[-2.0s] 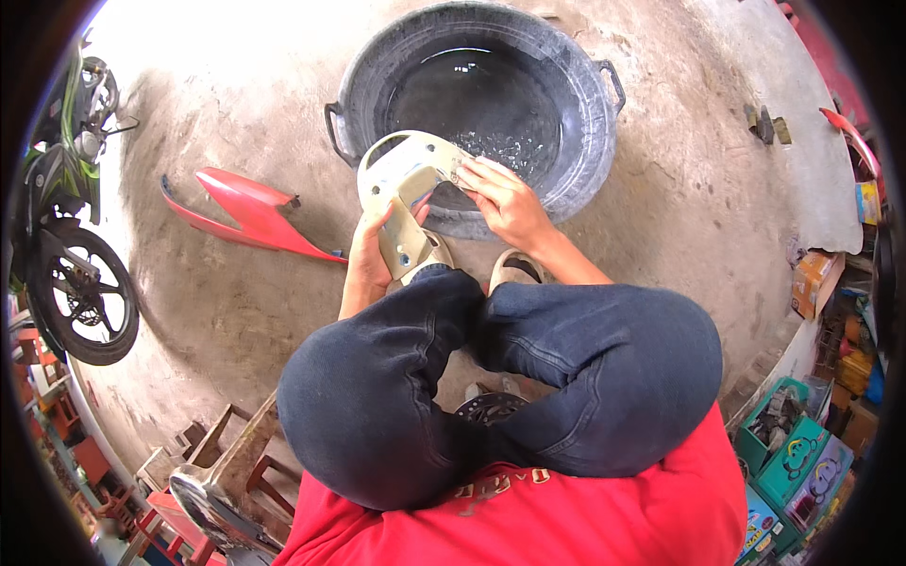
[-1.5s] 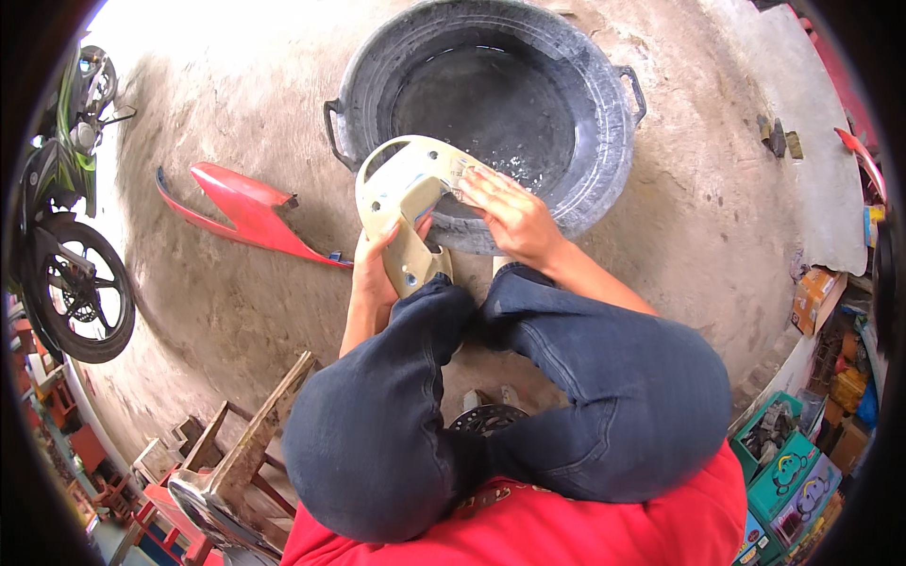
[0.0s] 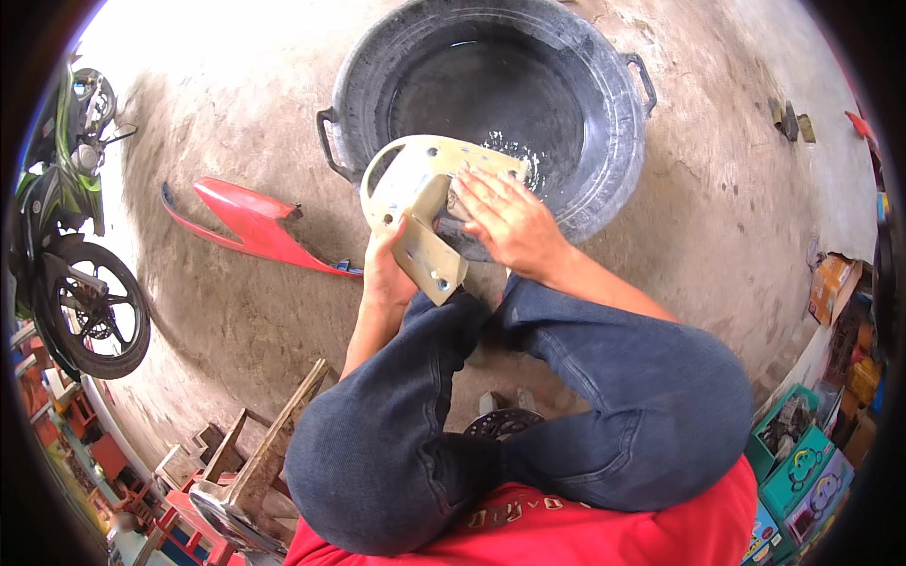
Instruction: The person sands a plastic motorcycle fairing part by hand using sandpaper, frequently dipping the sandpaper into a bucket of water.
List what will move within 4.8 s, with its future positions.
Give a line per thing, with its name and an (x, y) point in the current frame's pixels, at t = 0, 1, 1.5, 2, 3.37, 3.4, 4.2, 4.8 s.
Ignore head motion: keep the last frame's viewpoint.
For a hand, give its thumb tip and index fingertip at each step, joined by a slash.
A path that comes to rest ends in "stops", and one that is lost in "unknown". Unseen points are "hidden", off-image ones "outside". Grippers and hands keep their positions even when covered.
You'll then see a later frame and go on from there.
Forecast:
small grey piece of sandpaper: (459, 197) (442, 190) (420, 203) (416, 205) (412, 188) (425, 175) (418, 175) (443, 134)
left hand: (399, 216)/(403, 191) (405, 218)/(406, 188) (407, 220)/(411, 190) (403, 211)/(414, 187) (402, 199)/(419, 180) (400, 197)/(418, 179) (402, 191)/(419, 169) (404, 179)/(426, 165)
right hand: (470, 221)/(464, 180) (454, 212)/(444, 179) (433, 219)/(422, 188) (432, 223)/(417, 196) (439, 197)/(425, 166) (439, 196)/(425, 165) (441, 198)/(423, 170) (451, 166)/(439, 133)

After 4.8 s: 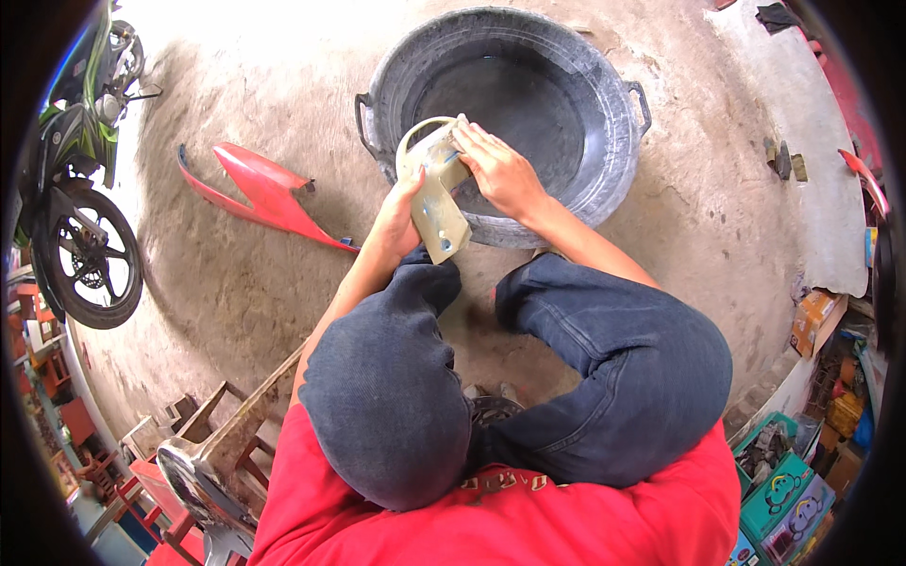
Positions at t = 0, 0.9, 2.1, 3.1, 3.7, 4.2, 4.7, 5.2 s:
small grey piece of sandpaper: (459, 133) (425, 158) (425, 186) (460, 131) (445, 148) (462, 131) (442, 153) (459, 169)
left hand: (419, 168)/(438, 161) (407, 162)/(437, 163) (404, 164)/(435, 162) (410, 167)/(438, 164) (410, 162)/(439, 162) (408, 168)/(435, 167) (403, 166)/(430, 163) (401, 171)/(427, 168)
right hand: (462, 162)/(454, 132) (445, 178)/(434, 157) (450, 199)/(434, 178) (472, 159)/(462, 137) (463, 175)/(449, 153) (475, 159)/(461, 133) (464, 180)/(446, 157) (483, 181)/(469, 156)

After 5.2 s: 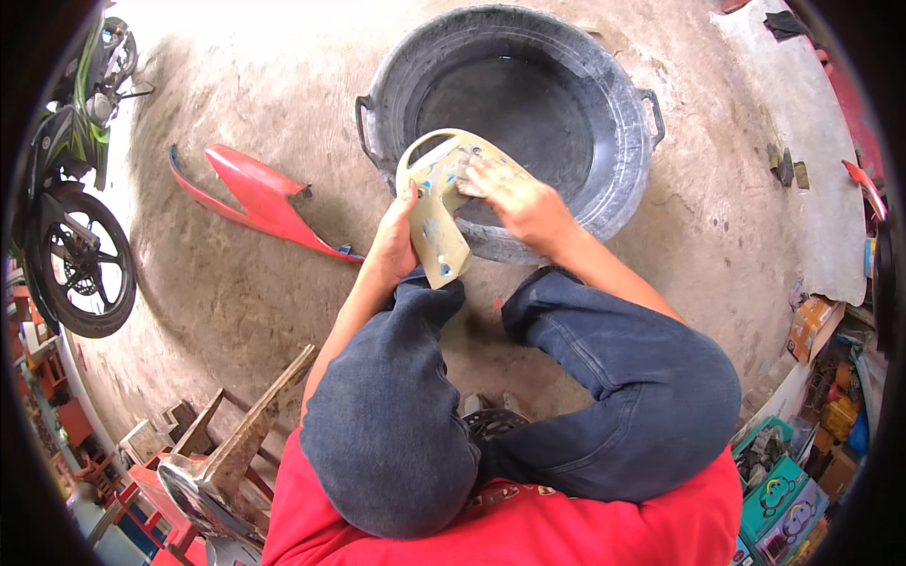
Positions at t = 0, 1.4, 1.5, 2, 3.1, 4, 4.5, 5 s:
beige plastic fairing part: (439, 187) (450, 193) (449, 194) (449, 196) (452, 203) (456, 200) (455, 203) (455, 210)
small grey piece of sandpaper: (469, 177) (455, 153) (443, 166) (462, 161) (453, 192) (469, 153) (460, 171) (453, 185)
left hand: (407, 178)/(433, 173) (414, 169)/(446, 162) (413, 168)/(443, 161) (427, 171)/(438, 154) (433, 174)/(442, 151) (436, 174)/(446, 154) (437, 179)/(450, 160) (435, 182)/(448, 162)
right hand: (493, 190)/(480, 163) (472, 184)/(455, 156) (464, 188)/(445, 161) (478, 183)/(461, 161) (459, 208)/(454, 180) (497, 181)/(473, 161) (483, 194)/(461, 178) (474, 199)/(453, 180)

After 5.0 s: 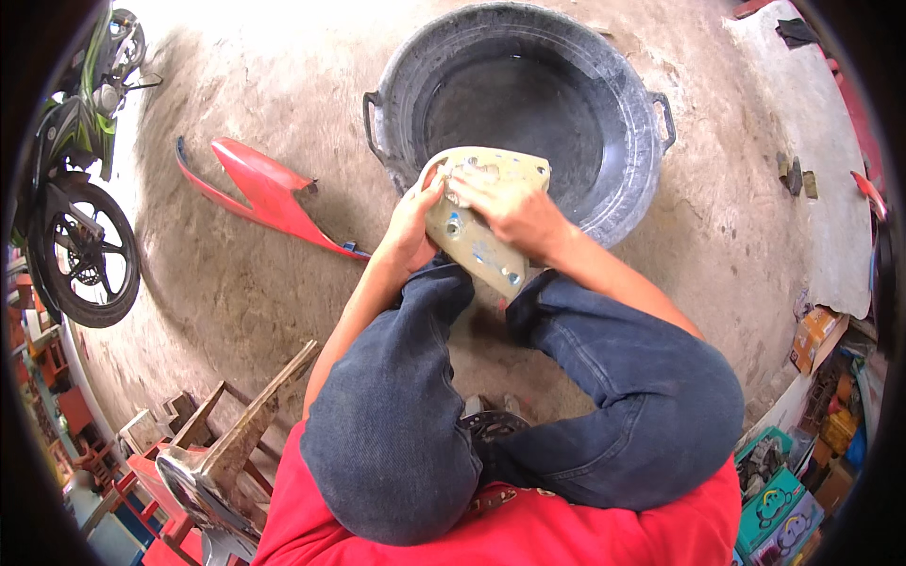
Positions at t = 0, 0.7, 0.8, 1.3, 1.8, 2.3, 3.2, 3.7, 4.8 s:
small grey piece of sandpaper: (462, 184) (476, 146) (464, 192) (469, 152) (457, 181) (472, 187) (480, 182) (487, 146) (462, 180)
right hand: (482, 198)/(462, 178) (496, 184)/(481, 160) (483, 209)/(460, 187) (492, 187)/(474, 166) (477, 209)/(455, 190) (488, 212)/(467, 197) (496, 204)/(474, 184) (508, 176)/(490, 153) (480, 203)/(455, 182)

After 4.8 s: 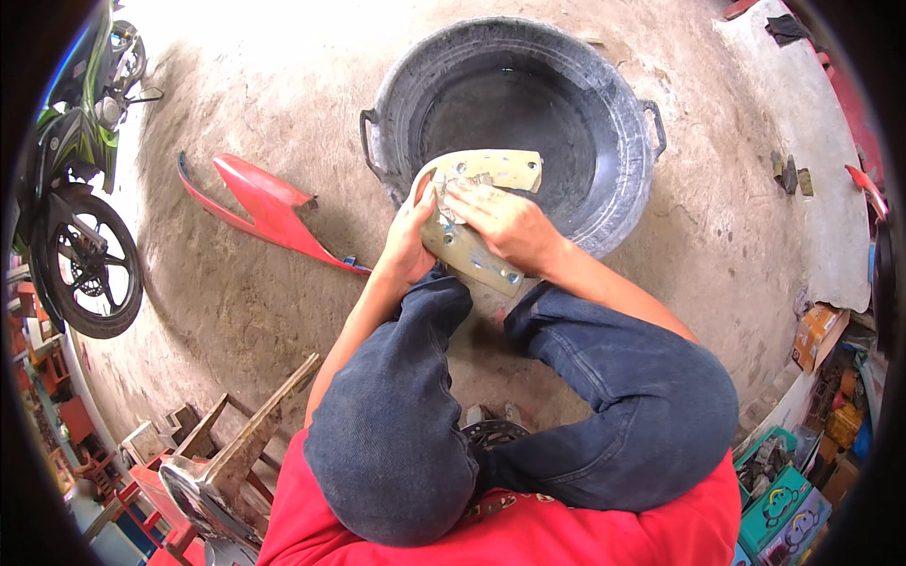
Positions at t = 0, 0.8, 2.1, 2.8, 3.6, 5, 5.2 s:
small grey piece of sandpaper: (459, 194) (501, 172) (452, 184) (482, 148) (483, 187) (487, 159) (477, 152)
right hand: (476, 216)/(452, 196) (516, 193)/(498, 171) (477, 199)/(456, 182) (494, 179)/(480, 159) (503, 206)/(479, 185) (494, 195)/(479, 176) (500, 180)/(483, 160)

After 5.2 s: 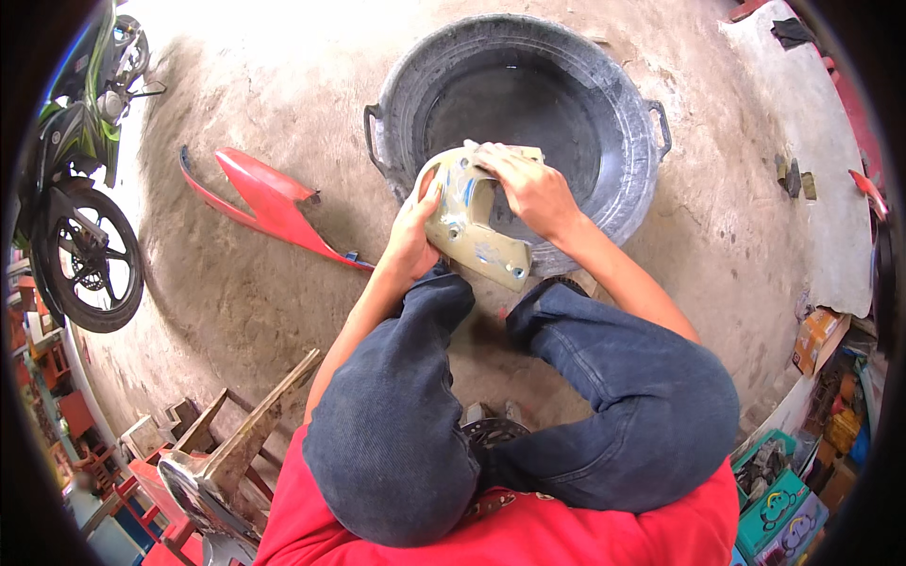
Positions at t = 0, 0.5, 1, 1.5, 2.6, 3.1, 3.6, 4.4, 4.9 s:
small grey piece of sandpaper: (476, 150) (454, 198) (480, 159) (481, 173) (464, 185) (480, 146) (463, 177) (471, 190) (496, 149)
right hand: (499, 178)/(482, 159) (476, 217)/(455, 200) (498, 189)/(482, 168) (496, 196)/(476, 178) (478, 203)/(457, 186) (494, 175)/(481, 154) (483, 200)/(466, 182) (491, 208)/(469, 195) (513, 174)/(496, 154)

